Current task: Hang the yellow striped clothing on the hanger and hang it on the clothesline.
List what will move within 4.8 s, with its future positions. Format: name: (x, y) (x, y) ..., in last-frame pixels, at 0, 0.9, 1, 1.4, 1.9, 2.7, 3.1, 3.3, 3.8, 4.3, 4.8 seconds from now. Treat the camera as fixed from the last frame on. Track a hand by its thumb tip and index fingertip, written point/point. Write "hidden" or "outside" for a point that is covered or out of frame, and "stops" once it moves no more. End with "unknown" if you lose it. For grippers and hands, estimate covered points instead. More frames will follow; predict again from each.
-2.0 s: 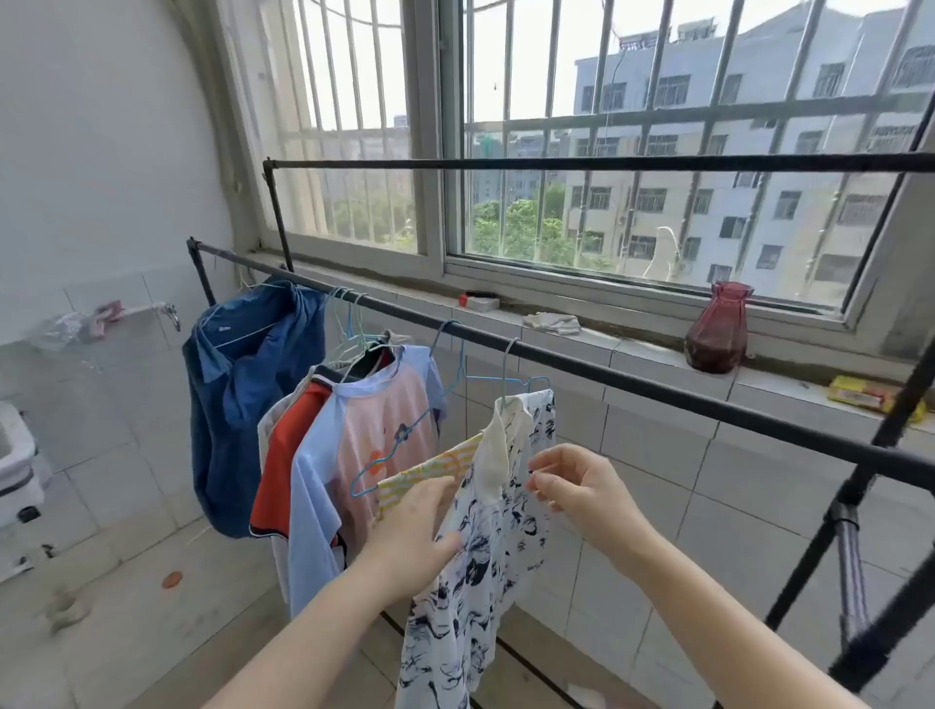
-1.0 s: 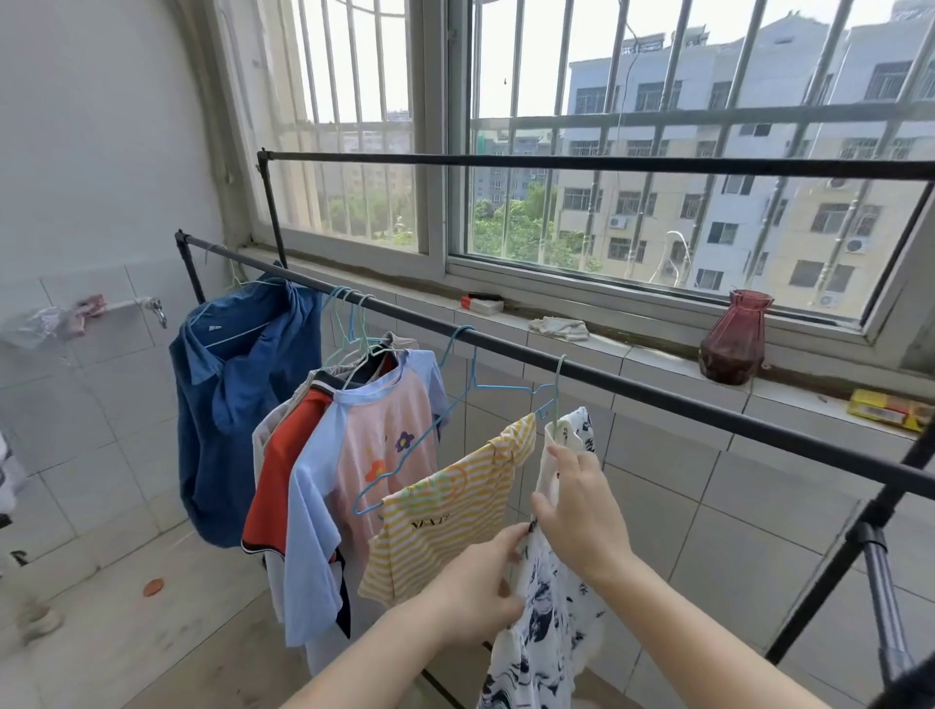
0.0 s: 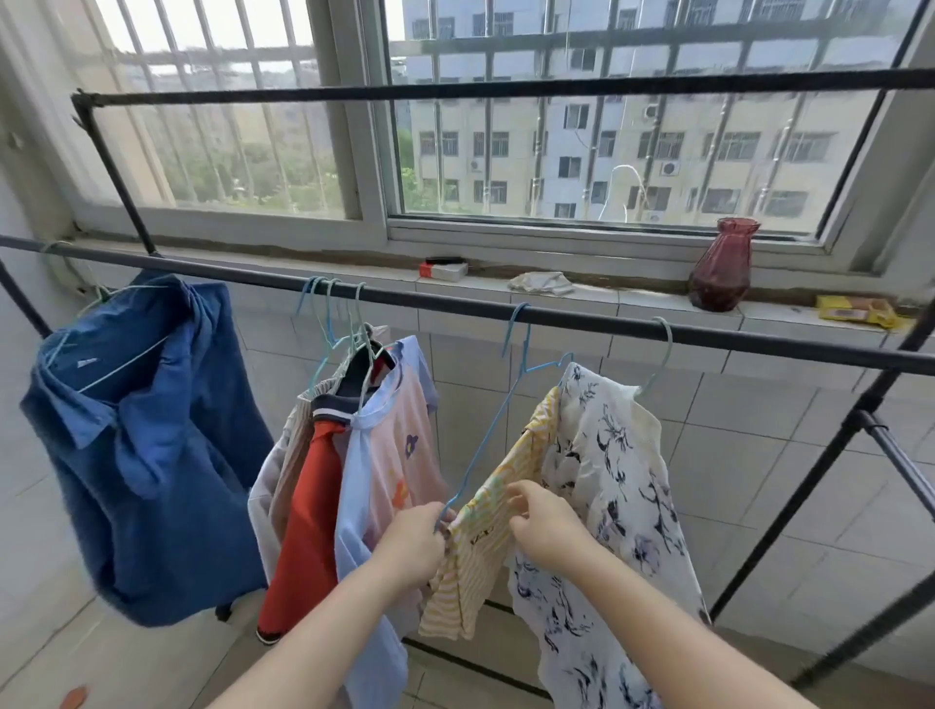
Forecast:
yellow striped shirt: (482, 534) (492, 541) (491, 537) (477, 492) (502, 509) (518, 542) (524, 544) (515, 525) (447, 485) (399, 509) (377, 558)
blue wire hanger: (514, 383) (523, 388) (518, 383) (510, 352) (505, 393) (514, 429) (539, 422) (539, 427) (544, 449) (531, 453) (484, 465)
left hand: (432, 528)/(458, 519) (457, 518)/(465, 525) (451, 521)/(455, 526) (470, 465)/(458, 481) (479, 494)/(474, 508) (463, 468)/(457, 445) (479, 443)/(463, 444) (482, 431)/(483, 426) (425, 397)/(444, 387) (415, 426)/(410, 406) (396, 501)/(426, 494)
right hand: (515, 510)/(503, 481) (517, 376)/(527, 365) (513, 374)/(513, 378) (508, 331)/(498, 343) (504, 383)/(497, 382) (511, 416)/(510, 424) (533, 407)/(530, 416) (537, 416)/(532, 425) (543, 450)/(541, 461) (526, 420)/(533, 451) (438, 442)/(472, 470)

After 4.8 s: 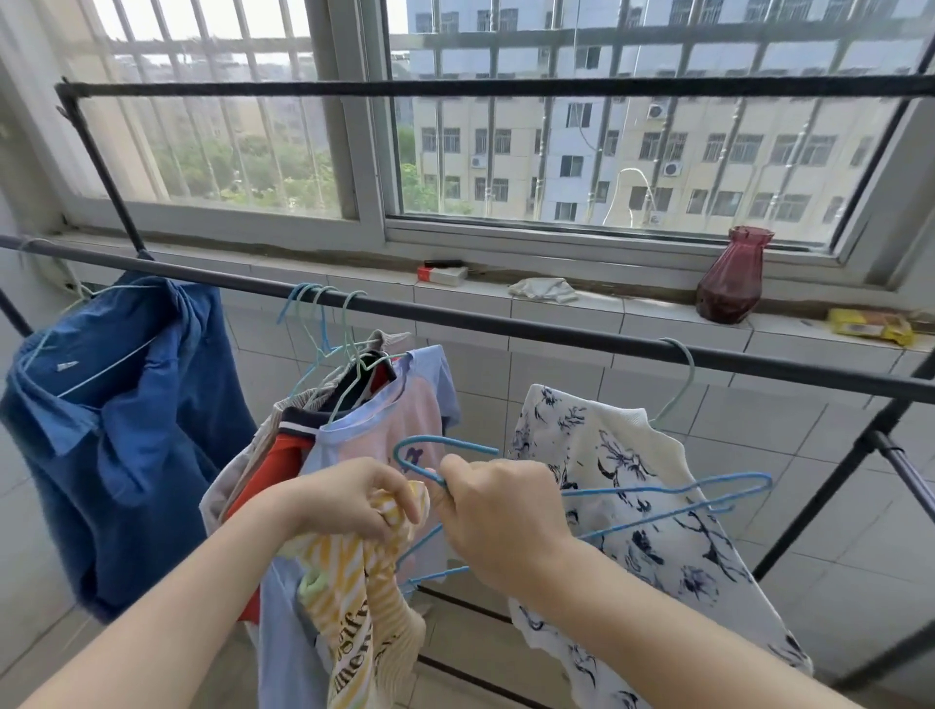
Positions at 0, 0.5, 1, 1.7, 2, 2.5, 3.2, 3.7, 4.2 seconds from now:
yellow striped shirt: (362, 607) (368, 638) outside (440, 683) (473, 684) (452, 587) (459, 601) (486, 575) (472, 557)
blue wire hanger: (482, 494) (454, 508) (424, 553) (547, 469) (580, 445) (521, 486) (529, 453) (502, 473) (546, 458)
left hand: (386, 530)/(419, 525) (432, 545)/(442, 549) (409, 635)/(421, 637) (393, 563)/(448, 538) (403, 526)/(438, 509) (477, 517)/(454, 480) (463, 447)/(470, 459) (471, 459)/(483, 464) (474, 463)/(474, 457)
right hand: (433, 473)/(469, 505) (407, 487)/(455, 515) (399, 532)/(444, 541) (553, 454)/(530, 437) (573, 438)/(549, 422) (493, 485)/(496, 504) (499, 445)/(503, 452) (483, 478)/(493, 489) (533, 461)/(523, 471)

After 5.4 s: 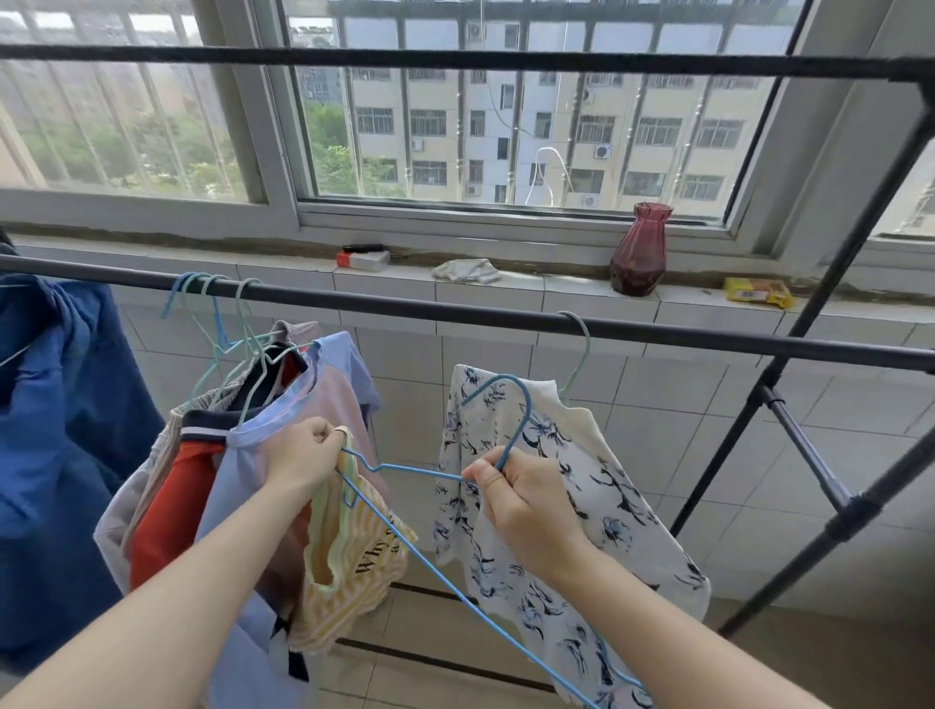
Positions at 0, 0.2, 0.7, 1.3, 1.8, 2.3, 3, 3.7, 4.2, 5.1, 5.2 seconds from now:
yellow striped shirt: (351, 556) (354, 565) (342, 551) (397, 546) (417, 589) (412, 532) (396, 540) (404, 519) (401, 543) (374, 550) (368, 560)
blue wire hanger: (475, 477) (461, 468) (452, 450) (455, 450) (451, 466) (454, 439) (417, 420) (428, 404) (428, 399) (397, 421) (392, 419)
left hand: (337, 431)/(330, 454) (361, 433)/(352, 453) (371, 431)/(367, 446) (404, 435)/(407, 436) (420, 469)/(430, 468) (367, 543)/(360, 550) (355, 624)/(370, 620) (381, 623)/(359, 576) (364, 612)/(346, 613) (335, 566)/(307, 607) (329, 581)/(304, 602)
right hand: (475, 461)/(465, 483) (458, 451)/(453, 473) (451, 427)/(442, 454) (456, 425)/(451, 462) (432, 465)/(420, 466) (443, 435)/(432, 440) (414, 411)/(404, 413) (430, 383)/(420, 388) (422, 385)/(412, 397) (376, 454)/(377, 481) (373, 450)/(372, 474)

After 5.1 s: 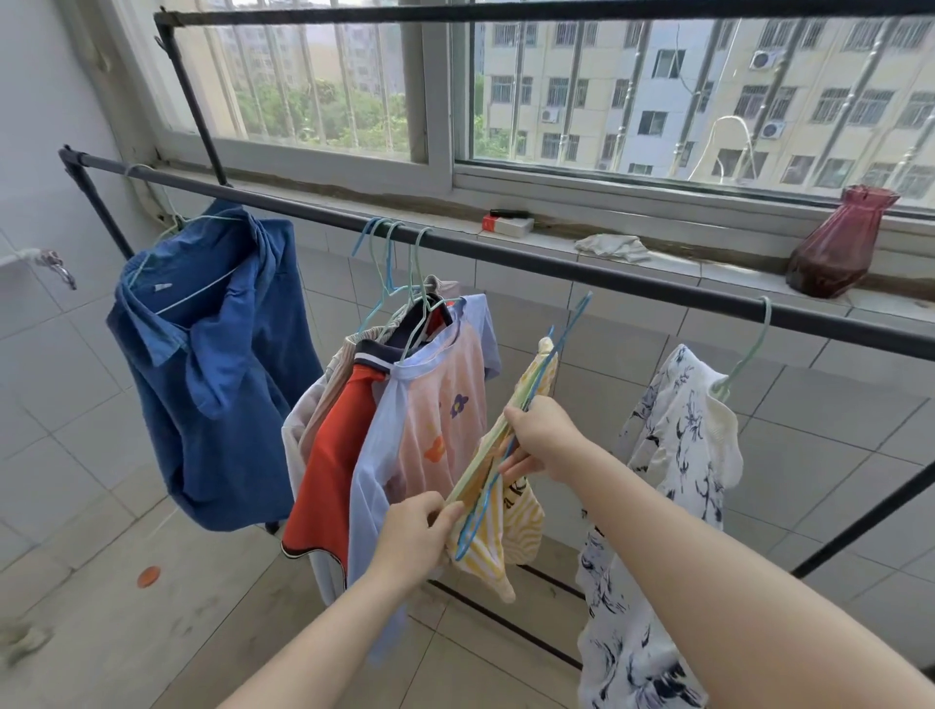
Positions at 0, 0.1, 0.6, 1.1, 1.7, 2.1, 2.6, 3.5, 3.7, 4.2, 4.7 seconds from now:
yellow striped shirt: (500, 497) (493, 505) (496, 494) (509, 468) (510, 492) (499, 486) (498, 485) (474, 501) (473, 502) (474, 527) (480, 514)
blue wire hanger: (538, 383) (533, 380) (525, 370) (559, 354) (555, 369) (550, 370) (541, 369) (552, 375) (548, 376) (537, 385) (503, 395)
left hand: (462, 502)/(438, 530) (454, 514)/(435, 525) (465, 532)/(455, 514) (441, 527)/(415, 547) (481, 495)/(476, 496) (466, 492)/(472, 484) (456, 503)/(469, 503) (426, 478)/(423, 499) (421, 480)/(417, 498) (453, 473)/(450, 492) (449, 451)/(452, 472)
right hand: (512, 411)/(511, 435) (509, 406)/(505, 428) (501, 394)/(496, 405) (536, 363)/(532, 373) (526, 396)/(523, 410) (522, 382)/(516, 393) (519, 378)/(511, 388) (519, 388)/(512, 399) (515, 388)/(507, 398) (509, 399)/(505, 408) (461, 436)/(467, 448)

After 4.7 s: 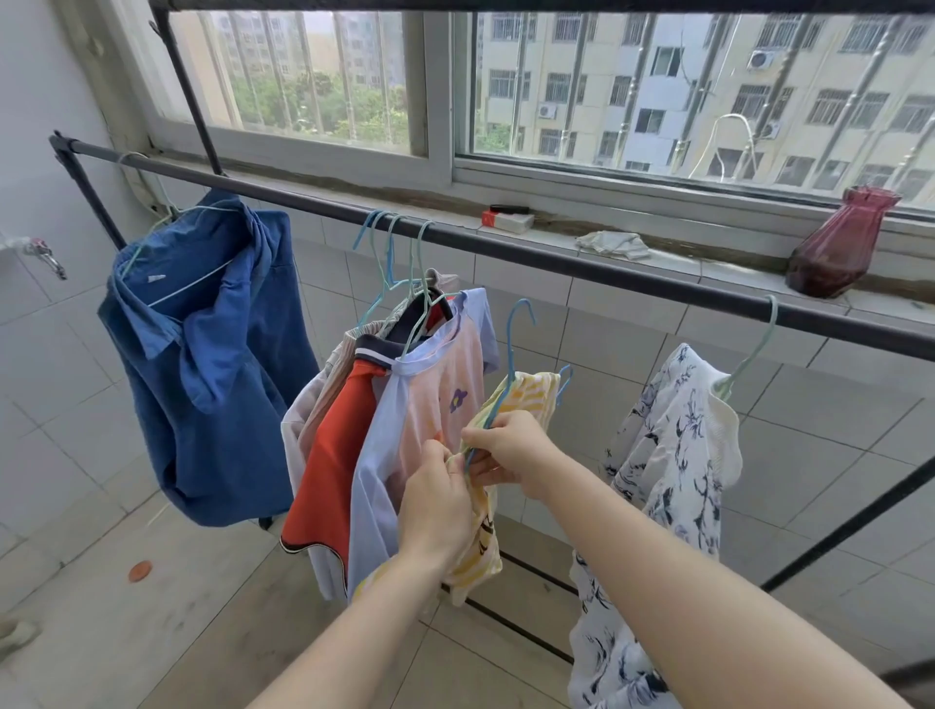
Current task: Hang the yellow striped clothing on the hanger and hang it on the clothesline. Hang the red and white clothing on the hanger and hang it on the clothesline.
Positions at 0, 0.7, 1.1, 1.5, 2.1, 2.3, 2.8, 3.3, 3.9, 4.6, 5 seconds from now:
yellow striped shirt: (482, 512) (483, 562) (478, 548) (474, 545) (470, 538) (488, 529) (524, 511) (506, 541) (504, 544) (522, 507) (540, 519)
blue wire hanger: (505, 392) (503, 415) (486, 435) (461, 445) (484, 427) (508, 425) (551, 397) (538, 403) (523, 415) (560, 363) (574, 371)
left hand: (451, 448)/(454, 469) (485, 455)/(477, 474) (482, 445)/(486, 462) (454, 453)/(456, 472) (482, 438)/(488, 447) (515, 438)/(516, 432) (438, 548)/(447, 532) (498, 503)/(496, 489) (505, 463)/(502, 443) (557, 407)/(544, 431) (571, 426)/(565, 394)
right hand: (463, 433)/(468, 445) (493, 386)/(494, 424) (553, 421)/(539, 398) (560, 434)/(546, 435) (505, 399)/(487, 401) (511, 380)/(516, 405) (554, 335)/(552, 354) (537, 350)/(534, 366) (524, 352)/(525, 372) (569, 314)/(559, 319) (581, 337)/(584, 331)

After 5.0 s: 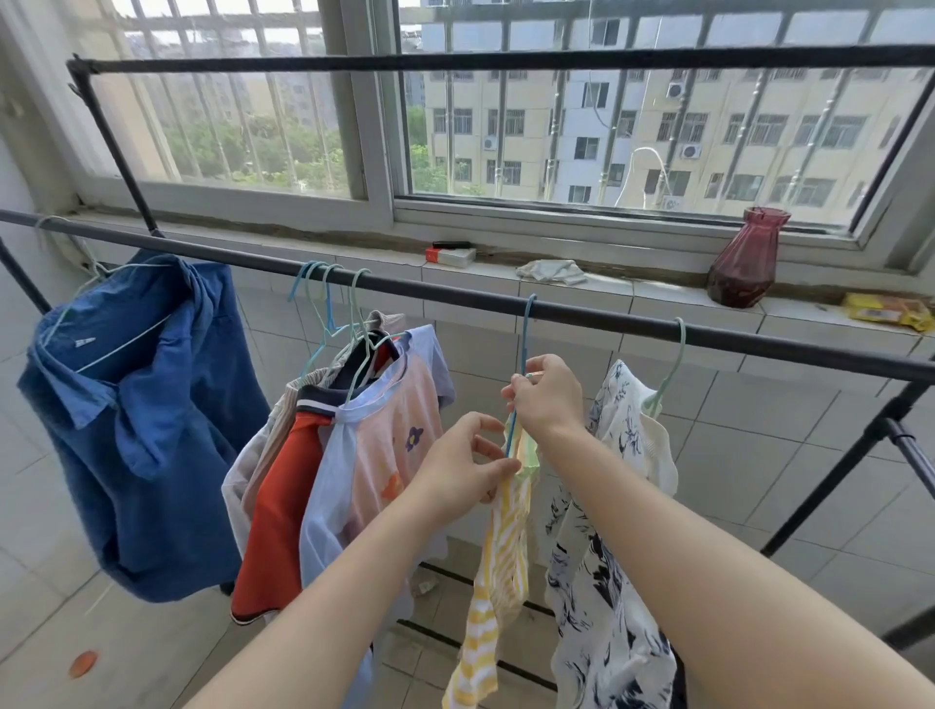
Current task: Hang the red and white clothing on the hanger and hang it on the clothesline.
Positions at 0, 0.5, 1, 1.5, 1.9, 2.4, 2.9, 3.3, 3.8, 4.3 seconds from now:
yellow striped shirt: (500, 556) (533, 554) (505, 499) stops
blue wire hanger: (519, 402) (530, 367) (545, 379) stops
pink and light blue shirt on hanger: (380, 446) (380, 446) (355, 479) (366, 485) (429, 487) (442, 460) stops
red and white polo shirt on hanger: (280, 504) (280, 504) (283, 525) (275, 504) (301, 505) (291, 508) (277, 494) (216, 460) (147, 423) (134, 428)
white garment on blue hanger: (237, 490) (237, 490) (237, 490) (237, 490) (237, 490) (237, 490) (236, 458) (175, 430) (105, 403) (145, 314)
beige garment on hanger: (263, 460) (263, 460) (263, 460) (263, 460) (263, 460) (263, 460) (263, 460) (263, 460) (165, 369) (238, 320)
left hand: (517, 459)/(509, 429) (466, 455)/(478, 449) (313, 416)/(318, 386) (303, 406)/(305, 389) (323, 411)/(320, 396) (316, 410)/(319, 399) (306, 397)/(321, 379) (243, 369)/(236, 368) (152, 344)/(139, 334) (169, 355)/(178, 348)
right hand: (520, 370)/(522, 364) (527, 374)/(547, 349) (360, 402)/(364, 397) (373, 403)/(365, 426) (428, 408)/(423, 431) (333, 400)/(329, 389) (315, 380)/(305, 382) (267, 367)/(258, 378) (196, 339)/(195, 353) (206, 349)/(187, 348)

